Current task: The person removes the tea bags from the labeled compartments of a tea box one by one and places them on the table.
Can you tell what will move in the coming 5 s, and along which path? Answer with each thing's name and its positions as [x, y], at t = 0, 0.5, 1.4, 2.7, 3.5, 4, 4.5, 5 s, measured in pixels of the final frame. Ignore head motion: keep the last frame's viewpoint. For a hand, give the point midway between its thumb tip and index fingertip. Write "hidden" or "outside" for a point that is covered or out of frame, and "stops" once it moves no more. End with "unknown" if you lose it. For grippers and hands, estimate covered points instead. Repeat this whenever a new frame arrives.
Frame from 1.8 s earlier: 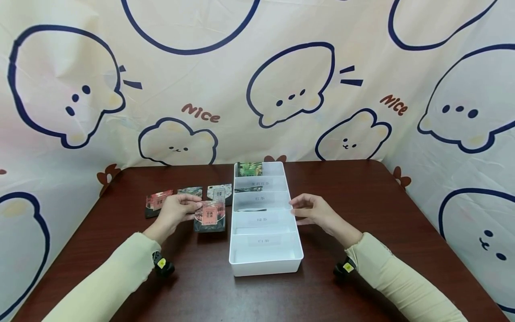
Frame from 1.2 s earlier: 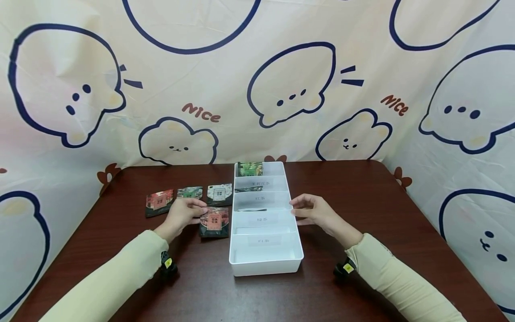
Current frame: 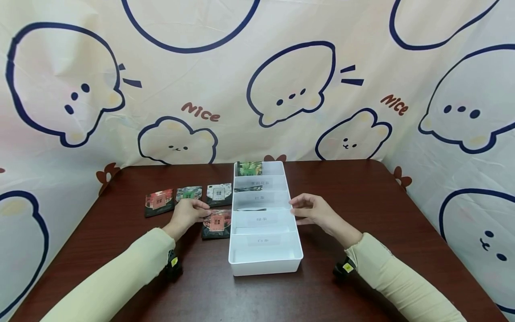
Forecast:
red and black tea bag: [250, 210] [250, 210] [250, 210] [250, 210] [252, 210] [252, 209] [253, 196] [243, 186]
left hand: [205, 211] [206, 212] [206, 212] [239, 199] [244, 214] [242, 214] [241, 193] [230, 171]

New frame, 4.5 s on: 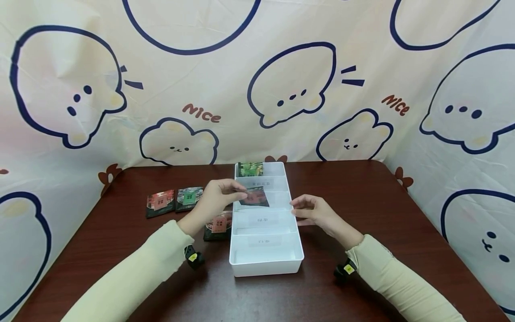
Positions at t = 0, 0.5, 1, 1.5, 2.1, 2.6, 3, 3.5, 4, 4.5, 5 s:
red and black tea bag: [253, 197] [244, 186] [236, 194] [213, 193] [184, 207] [183, 225] [185, 228] stops
left hand: [242, 193] [230, 172] [223, 178] [200, 178] [174, 193] [178, 210] [180, 215] stops

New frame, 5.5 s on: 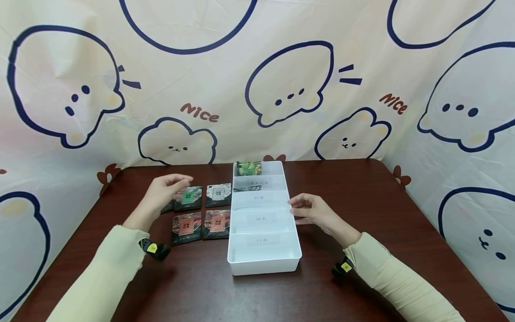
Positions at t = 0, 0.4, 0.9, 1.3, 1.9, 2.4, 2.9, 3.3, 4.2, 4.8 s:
teal floral tea bag: [248, 188] [248, 188] [248, 188] [248, 188] [249, 187] [248, 183] [230, 169] [206, 177] [160, 210] [148, 231]
left hand: [185, 179] [219, 172] [235, 185] [237, 189] [237, 188] [236, 178] [215, 152] [192, 158] [147, 193] [140, 216]

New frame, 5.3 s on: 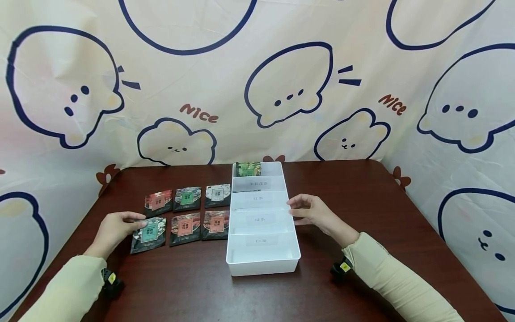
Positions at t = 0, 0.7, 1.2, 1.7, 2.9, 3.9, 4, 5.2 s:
teal floral tea bag: [246, 191] [246, 191] [246, 191] [246, 191] [246, 191] [247, 190] [247, 190] [222, 179]
left hand: [142, 221] [143, 222] [143, 217] [169, 181] [234, 185] [235, 194] [234, 192] [203, 166]

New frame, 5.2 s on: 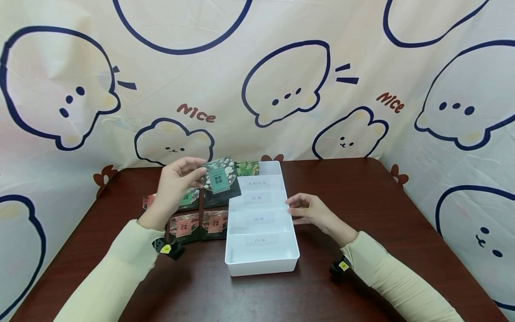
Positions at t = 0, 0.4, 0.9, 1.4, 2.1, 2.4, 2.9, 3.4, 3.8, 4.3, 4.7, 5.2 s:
teal floral tea bag: [220, 180] [204, 204] [199, 230] [204, 252] [212, 261] stops
left hand: [201, 166] [189, 188] [185, 214] [193, 234] [200, 246] [200, 248] [201, 248] [199, 244] [201, 202] [223, 152] [230, 155] [231, 160]

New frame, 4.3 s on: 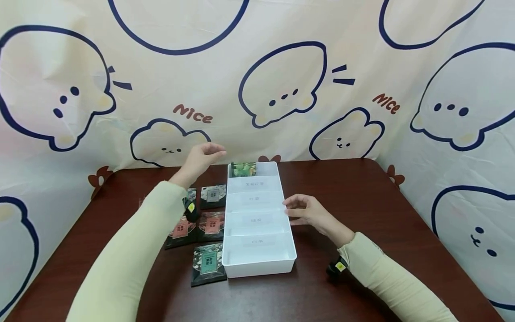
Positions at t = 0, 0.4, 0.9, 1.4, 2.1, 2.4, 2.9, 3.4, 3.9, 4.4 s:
bright green tea bag: [244, 170] [244, 170] [244, 170] [245, 170] [244, 169] [244, 168] [243, 168] [244, 166] [241, 152] [223, 156]
left hand: [220, 153] [227, 156] [228, 161] [231, 166] [230, 162] [231, 160] [230, 160] [231, 158] [224, 142] [204, 141]

